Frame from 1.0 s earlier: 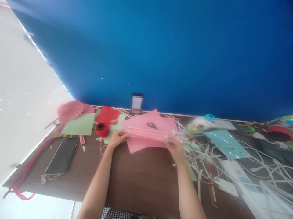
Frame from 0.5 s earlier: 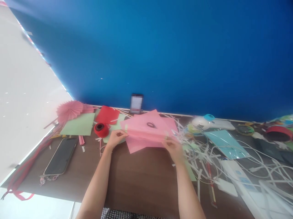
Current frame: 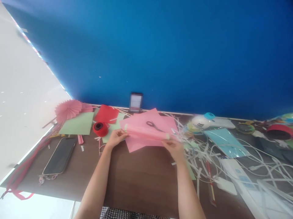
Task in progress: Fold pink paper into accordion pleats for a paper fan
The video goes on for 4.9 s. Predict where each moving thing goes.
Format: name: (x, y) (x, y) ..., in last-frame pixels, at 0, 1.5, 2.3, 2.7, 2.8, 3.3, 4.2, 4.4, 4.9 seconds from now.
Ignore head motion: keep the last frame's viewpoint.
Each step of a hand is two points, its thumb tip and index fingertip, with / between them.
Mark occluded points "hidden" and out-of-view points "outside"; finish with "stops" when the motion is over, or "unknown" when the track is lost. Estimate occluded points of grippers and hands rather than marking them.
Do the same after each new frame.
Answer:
left hand: (128, 135)/(127, 135) (133, 134)/(129, 124) (138, 135)/(138, 133) (139, 137)/(138, 134) (141, 140)/(139, 136) (139, 139)/(139, 136) (130, 133)/(129, 130) (128, 132)/(127, 130) (128, 132)/(122, 127)
right hand: (163, 141)/(163, 141) (162, 138)/(162, 136) (153, 140)/(153, 140) (150, 142)/(150, 139) (147, 143)/(146, 139) (148, 143)/(147, 138) (155, 141)/(156, 139) (157, 141)/(157, 140) (157, 141)/(158, 140)

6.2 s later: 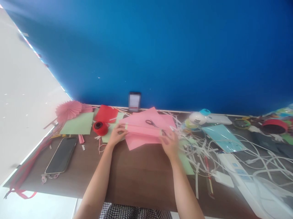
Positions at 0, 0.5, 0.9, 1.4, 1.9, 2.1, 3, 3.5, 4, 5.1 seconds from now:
pleated pink paper: (144, 131) (144, 141) (144, 141) (142, 140) (142, 140) (143, 140) (143, 140) (144, 139) (144, 138) (143, 147)
left hand: (128, 132)/(127, 132) (127, 131)/(127, 129) (128, 132)/(128, 130) (127, 132)/(128, 129) (128, 134)/(128, 133) (128, 134)/(128, 133) (129, 132)/(129, 132) (130, 133)/(130, 131) (129, 133)/(129, 131) (142, 142)/(142, 140)
right hand: (160, 137)/(159, 137) (160, 137)/(161, 135) (159, 139)/(159, 136) (159, 141)/(159, 138) (159, 140)/(159, 139) (159, 140)/(159, 139) (160, 139)/(159, 138) (159, 138)/(159, 136) (159, 138)/(159, 135) (155, 142)/(155, 140)

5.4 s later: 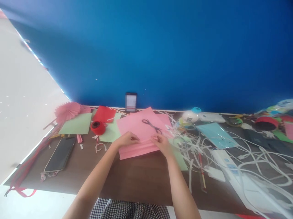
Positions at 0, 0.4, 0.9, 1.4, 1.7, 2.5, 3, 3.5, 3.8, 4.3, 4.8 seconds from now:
pleated pink paper: (140, 148) (140, 149) (139, 149) (139, 148) (140, 148) (144, 151) (143, 152) (143, 153) (143, 151) (143, 155) (137, 147)
left hand: (139, 142)/(140, 142) (137, 144)/(138, 146) (134, 144)/(132, 148) (131, 144)/(131, 146) (129, 140)/(130, 140) (134, 139)/(134, 138) (131, 137)/(132, 142) (131, 139)/(132, 144) (132, 139)/(133, 144) (132, 139)/(132, 140) (124, 135)/(125, 135)
right hand: (151, 139)/(151, 137) (152, 140)/(151, 138) (153, 142)/(151, 141) (146, 144)/(146, 146) (148, 143)/(147, 144) (141, 140)/(139, 142) (139, 139)/(136, 140) (137, 138)/(136, 138) (135, 138)/(134, 140) (135, 142)/(133, 141) (151, 144)/(150, 145)

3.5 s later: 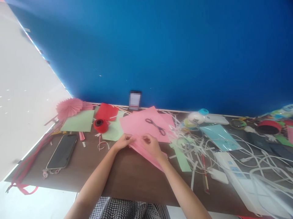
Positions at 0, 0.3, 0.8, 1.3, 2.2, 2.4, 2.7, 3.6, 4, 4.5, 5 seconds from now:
pleated pink paper: (147, 153) (147, 152) (147, 155) (141, 146) (143, 134) (143, 134) (146, 133) (147, 133) stops
left hand: (135, 138)/(136, 143) (136, 139)/(137, 144) (136, 139)/(136, 139) (128, 135)/(128, 134) (126, 130)/(126, 128) (126, 130)/(127, 130) (129, 133)/(128, 131) (129, 134)/(129, 130) (129, 137)/(130, 132) stops
right hand: (141, 138)/(140, 138) (139, 138)/(138, 139) (140, 142)/(137, 140) (155, 145)/(154, 145) (162, 141)/(160, 141) (161, 143)/(160, 143) (163, 141)/(163, 140) (162, 141)/(162, 140) (162, 142)/(162, 138) (163, 142)/(163, 139) (162, 144)/(162, 141)

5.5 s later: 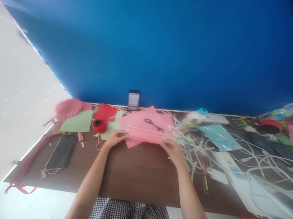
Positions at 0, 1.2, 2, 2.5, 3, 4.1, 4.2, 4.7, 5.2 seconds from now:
pleated pink paper: (146, 135) (154, 141) (154, 140) (154, 143) (154, 143) (157, 143) (157, 142) (158, 145) (154, 145)
left hand: (127, 137)/(128, 134) (139, 144)/(139, 138) (138, 144)/(139, 139) (137, 139)/(138, 140) (137, 141)/(135, 135) (136, 143)/(141, 142) (137, 144)/(142, 143) (138, 143)/(143, 140) (137, 138)/(136, 131)
right hand: (161, 143)/(162, 142) (145, 142)/(144, 142) (146, 143)/(143, 142) (143, 145)/(140, 144) (143, 146)/(140, 145) (147, 146)/(143, 144) (148, 146)/(144, 144) (148, 149)/(144, 145) (144, 149)/(140, 147)

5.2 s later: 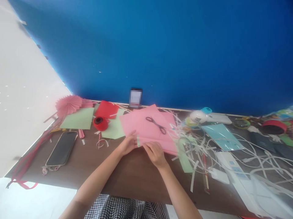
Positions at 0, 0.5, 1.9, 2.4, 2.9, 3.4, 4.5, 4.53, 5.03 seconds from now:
pleated pink paper: (156, 144) (153, 140) (136, 142) (137, 142) (137, 144) (136, 142) (136, 150) stops
left hand: (138, 136)/(138, 129) (136, 137)/(135, 126) (125, 144)/(128, 145) (127, 145)/(129, 144) (130, 150)/(130, 149) (123, 144)/(124, 146) (124, 140)/(126, 140) (125, 140)/(126, 141) (123, 142)/(126, 143)
right hand: (146, 147)/(142, 145) (147, 146)/(142, 143) (149, 148)/(146, 146) (151, 151)/(146, 148) (149, 151)/(147, 152) (149, 146)/(148, 148) (151, 144)/(149, 145) stops

